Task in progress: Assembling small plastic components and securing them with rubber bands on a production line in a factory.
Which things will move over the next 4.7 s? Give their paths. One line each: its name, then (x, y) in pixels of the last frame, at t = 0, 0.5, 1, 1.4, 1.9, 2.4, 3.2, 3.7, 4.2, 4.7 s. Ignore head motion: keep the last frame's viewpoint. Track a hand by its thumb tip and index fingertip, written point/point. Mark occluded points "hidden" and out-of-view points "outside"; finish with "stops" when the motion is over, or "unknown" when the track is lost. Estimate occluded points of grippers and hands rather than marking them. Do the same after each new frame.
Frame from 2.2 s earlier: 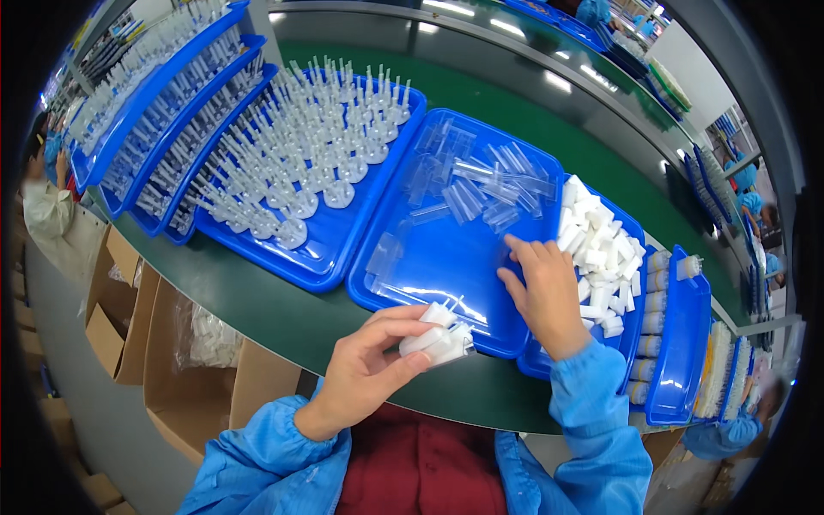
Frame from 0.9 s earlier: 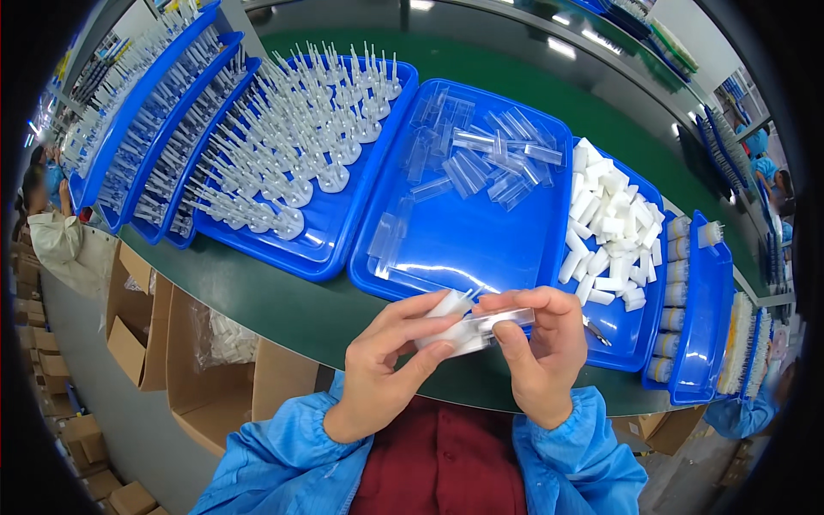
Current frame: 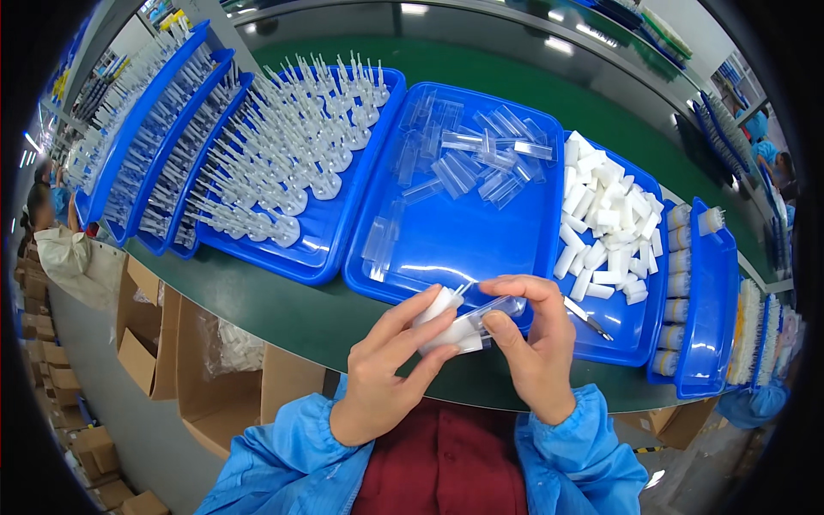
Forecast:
white foam and plastic bundle assembly: (448, 324) (467, 331) (452, 330) (433, 318) (437, 321) (459, 326) (459, 331) (475, 325) (474, 350) (452, 337)
clear plastic sleeve: (492, 313) (484, 337) (470, 341) hidden hidden hidden hidden hidden hidden hidden
clear plastic sleeve: hidden hidden hidden hidden hidden (509, 319) (498, 321) (512, 310) (492, 363) hidden
left hand: (450, 346)/(452, 310) (441, 361)/(433, 327) (439, 359)/(433, 320) (415, 338)/(408, 299) (407, 329)/(416, 292) (445, 350)/(440, 325) (451, 345)/(454, 317) (435, 344)/(436, 316) (441, 375)/(448, 327) (427, 350)/(439, 320)
right hand: (483, 317)/(500, 290) (481, 342)/(506, 304) (465, 358)/(471, 317) (520, 209)/(511, 192) (516, 270)/(501, 229) (520, 328)/(541, 292) (490, 336)/(508, 306) (515, 317)/(529, 291) (494, 377)/(507, 331) (514, 224)/(505, 207)

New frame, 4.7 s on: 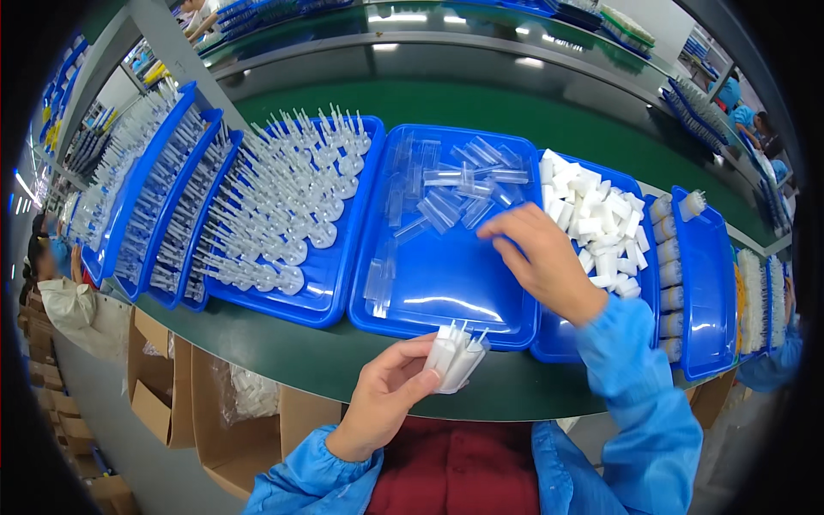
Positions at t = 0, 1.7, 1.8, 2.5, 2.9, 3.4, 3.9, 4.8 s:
white foam and plastic bundle assembly: (455, 359) (466, 352) (465, 350) (451, 327) (474, 337) (476, 354) (437, 336) (458, 346)
clear plastic sleeve: hidden (513, 335) (507, 337) (477, 319) (480, 336) hidden hidden hidden
left hand: (433, 374)/(441, 346) (464, 375)/(466, 348) (463, 374)/(465, 347) (449, 366)/(441, 316) (458, 375)/(448, 321) (460, 359)/(469, 331) (444, 355)/(441, 322) (455, 365)/(459, 330)
right hand: (500, 248)/(489, 233) (493, 343)/(524, 333) (491, 343)/(520, 332) (465, 351)/(497, 290) (467, 364)/(490, 302) (472, 380)/(483, 324) (469, 214)/(467, 200) (486, 339)/(510, 310)

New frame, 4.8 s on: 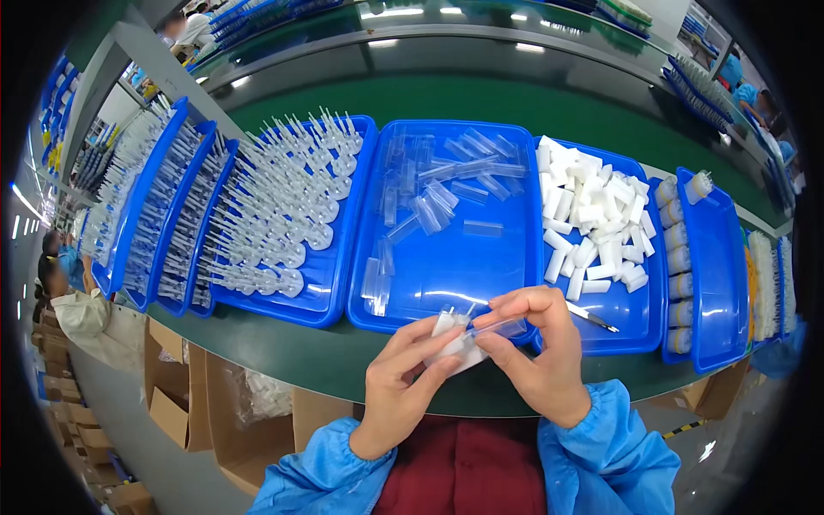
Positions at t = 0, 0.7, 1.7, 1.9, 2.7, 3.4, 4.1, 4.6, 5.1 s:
white foam and plastic bundle assembly: (456, 342) (456, 350) (464, 350) (453, 344) (466, 339) (469, 336) (456, 337) (464, 324) (469, 353)
clear plastic sleeve: (500, 328) (493, 327) (493, 333) (480, 330) (501, 326) (505, 325) (485, 325) (475, 320) hidden
left hand: (453, 361)/(456, 327) (465, 369)/(461, 340) (467, 371)/(468, 338) (456, 362)/(458, 330) (459, 358)/(460, 335) (462, 348)/(465, 327) (459, 352)/(461, 325) (472, 365)/(460, 306) (447, 339)/(471, 322)
right hand: (481, 336)/(505, 305) (480, 341)/(502, 312) (481, 356)/(495, 321) (465, 348)/(483, 318) (491, 333)/(506, 304) (491, 332)/(516, 302) (469, 337)/(485, 310) (457, 344)/(488, 271) (467, 379)/(476, 311)

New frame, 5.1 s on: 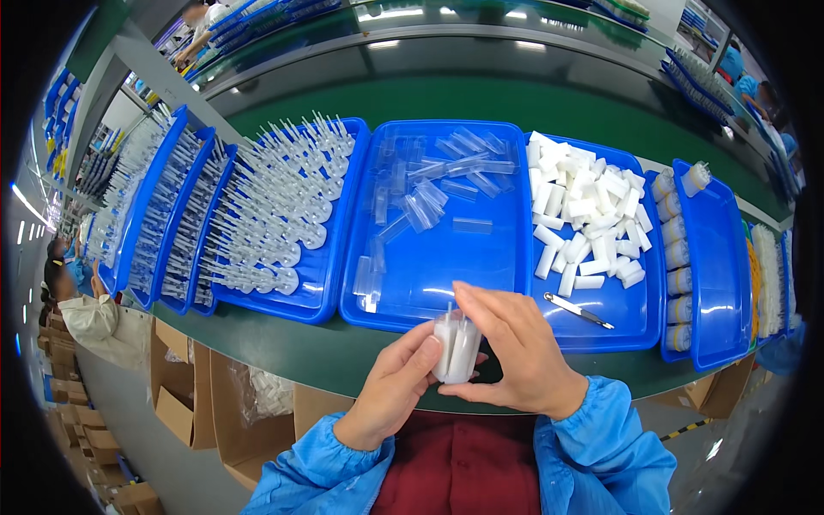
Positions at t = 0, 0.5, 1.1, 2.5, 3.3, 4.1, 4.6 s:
white foam and plastic bundle assembly: (456, 349) (446, 360) (467, 368) (469, 373) (475, 376) (465, 367) (487, 369)
metal tweezers: (578, 310) (567, 303) (555, 314) (539, 328) (534, 333) (556, 305) (572, 314)
left hand: (433, 335)/(460, 318) (469, 378)/(472, 349) (499, 390)/(489, 367) (501, 393)/(490, 377) (498, 394)/(479, 369) (475, 377)/(480, 337) (509, 379)/(506, 347)
right hand: (454, 375)/(460, 307) (568, 320)/(574, 299) (538, 321)/(534, 302) (511, 344)/(511, 327) (502, 349)/(505, 333) (564, 315)/(564, 294) (489, 398)/(502, 334)

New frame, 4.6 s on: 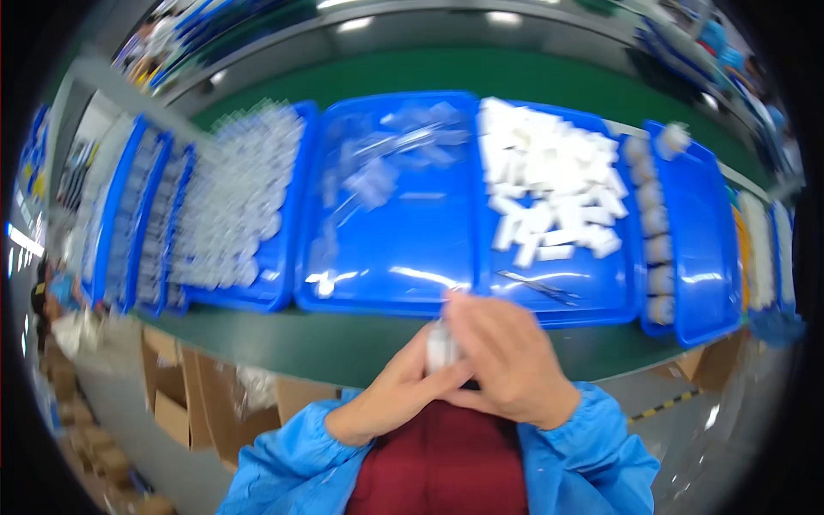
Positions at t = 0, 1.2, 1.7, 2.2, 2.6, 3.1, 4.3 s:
white foam and plastic bundle assembly: (444, 350) (440, 318) (443, 333) (397, 346) (391, 341) (406, 306) (438, 356)
bunch of orange rubber bands: hidden (746, 268) (692, 255) (451, 277) (447, 265) stops
single orange rubber band: hidden hidden hidden hidden (464, 260) (438, 292) (412, 365)
left hand: (467, 361)/(466, 325) (481, 335)/(472, 317) (476, 350)/(470, 339) (427, 360)/(424, 353) (422, 359)/(413, 346) (443, 313)/(425, 294) (478, 376)/(459, 334)
right hand: (450, 380)/(453, 313) (750, 266)/(751, 263) (713, 261)/(707, 244) (472, 263)/(469, 251) (477, 268)/(472, 255) (463, 297)/(464, 290) (448, 277)/(467, 203)

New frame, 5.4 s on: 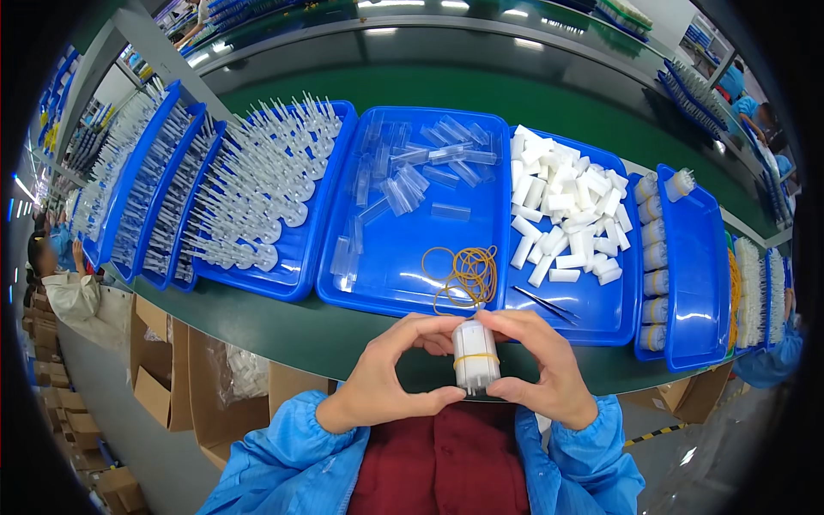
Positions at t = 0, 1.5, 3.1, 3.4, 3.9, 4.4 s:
white foam and plastic bundle assembly: (475, 355) (475, 365) (693, 191) stops
pronged plastic base: (264, 256) (264, 256) (264, 256) (259, 249) (282, 312) (468, 396)
white foam piece: hidden hidden hidden hidden (567, 273) (542, 303)
left hand: (459, 392)/(457, 321) (458, 390)/(481, 326) (294, 288)/(291, 277) (266, 265)/(261, 244) (290, 321)/(269, 299) (450, 399)/(469, 387)
right hand: (480, 395)/(485, 317) (492, 374)/(486, 315) (718, 240)/(720, 207) (634, 300)/(628, 274) (574, 283)/(569, 266) (556, 297)/(551, 280)

